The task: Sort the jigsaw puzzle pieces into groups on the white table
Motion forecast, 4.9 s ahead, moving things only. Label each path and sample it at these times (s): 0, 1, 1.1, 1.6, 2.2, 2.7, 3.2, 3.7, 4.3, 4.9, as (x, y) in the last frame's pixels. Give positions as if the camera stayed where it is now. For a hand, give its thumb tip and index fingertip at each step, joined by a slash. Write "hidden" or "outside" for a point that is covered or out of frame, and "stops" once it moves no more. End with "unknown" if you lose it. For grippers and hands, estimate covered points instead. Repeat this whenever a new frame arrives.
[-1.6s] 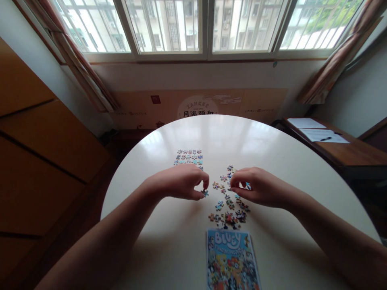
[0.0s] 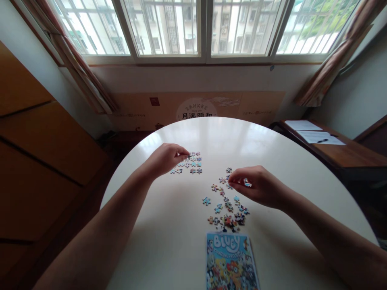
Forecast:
pastel multicolored puzzle piece: (189, 155) (187, 171) stops
left hand: (188, 157)/(189, 158) (185, 171)/(185, 173) (185, 170)/(185, 171) (186, 173)/(187, 171) (182, 169)/(184, 167) (177, 173)/(178, 171) (176, 168)/(178, 167) (179, 175)/(181, 172) (179, 174)/(181, 171) (184, 174)/(186, 172)
right hand: (232, 187)/(230, 189) (231, 191)/(227, 194) stops

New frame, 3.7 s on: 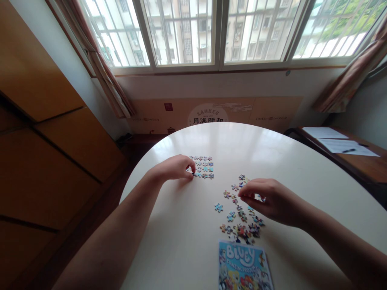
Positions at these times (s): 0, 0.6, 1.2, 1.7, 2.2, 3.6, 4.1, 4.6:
left hand: (192, 178)/(194, 175) (192, 177)/(194, 174) (196, 177)/(198, 175) (195, 163)/(196, 165) (198, 169)/(200, 170) (201, 177)/(206, 176) (194, 174)/(197, 173) (195, 175)/(197, 174)

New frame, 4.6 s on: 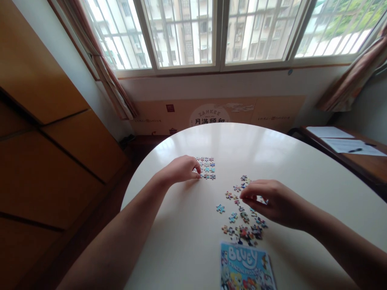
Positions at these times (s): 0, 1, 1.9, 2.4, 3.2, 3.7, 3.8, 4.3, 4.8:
light blue puzzle piece: (220, 209) (220, 209) (220, 209) (220, 209) (223, 208) (223, 202) (223, 199) (227, 198) (227, 198)
green and yellow puzzle piece: (244, 217) (244, 217) (244, 217) (244, 217) (244, 217) (244, 217) (244, 214) (246, 217) (247, 203)
left hand: (197, 176)/(199, 175) (183, 177)/(183, 174) (183, 178)/(183, 176) (185, 174)/(183, 173) (220, 205)/(210, 200) (220, 210)/(210, 201) (223, 208)/(212, 201) (217, 202)/(213, 199) (241, 205)/(240, 201)
right hand: (246, 202)/(243, 205) (245, 202)/(243, 206) (245, 202)/(243, 206) (249, 200)/(244, 202) (259, 206)/(248, 210) (252, 218)/(239, 214) (250, 219)/(240, 217) (255, 218)/(247, 219) (258, 206)/(255, 208)

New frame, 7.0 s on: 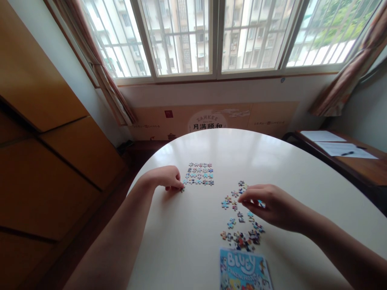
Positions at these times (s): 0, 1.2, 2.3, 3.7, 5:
blue patterned puzzle piece: (241, 217) (243, 216) (231, 190) (188, 191) (189, 189)
left hand: (183, 190)/(174, 191) (225, 216)/(212, 214) (225, 187)/(225, 190) (191, 192)/(187, 186) (183, 184)/(177, 180)
right hand: (246, 206)/(239, 208) (249, 216)/(246, 220) (242, 195)/(238, 193) (246, 203)/(240, 206) (261, 214)/(260, 222)

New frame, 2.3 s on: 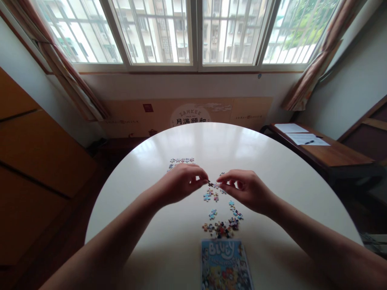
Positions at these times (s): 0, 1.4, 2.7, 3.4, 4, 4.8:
blue patterned puzzle piece: (211, 184) (169, 190) (170, 187) stops
turquoise puzzle piece: (232, 204) (232, 204) (235, 207) (239, 208) (211, 206) (205, 194)
left hand: (204, 182)/(205, 185) (171, 191)/(168, 185) (163, 183)/(155, 180) (163, 187)/(155, 181) (176, 186)/(166, 183) (205, 207)/(206, 198)
right hand: (221, 188)/(218, 186) (225, 195)/(220, 199) (240, 203)/(239, 211) (246, 206)/(244, 210) (213, 206)/(213, 210) (223, 191)/(217, 193)

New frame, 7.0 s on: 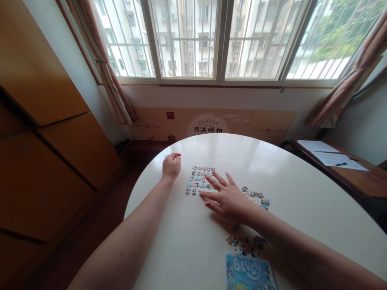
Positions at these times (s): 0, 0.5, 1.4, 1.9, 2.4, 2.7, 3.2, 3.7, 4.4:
orange and yellow puzzle piece: (230, 240) (230, 240) (230, 235) (230, 225) stops
red and orange puzzle piece: hidden hidden hidden (244, 238) (250, 223) (245, 216) hidden hidden (247, 221)
navy and white puzzle piece: hidden (242, 249) (242, 249) (242, 249) (242, 249) (242, 249) (241, 249) (237, 246) (232, 235)
right hand: (206, 205)/(201, 196) (242, 215)/(236, 221) (236, 232)/(233, 233) (252, 245)/(245, 240) (252, 231)/(250, 229) (247, 219)/(243, 220) (246, 248)/(238, 250) (239, 244)/(235, 242) (265, 231)/(258, 234)

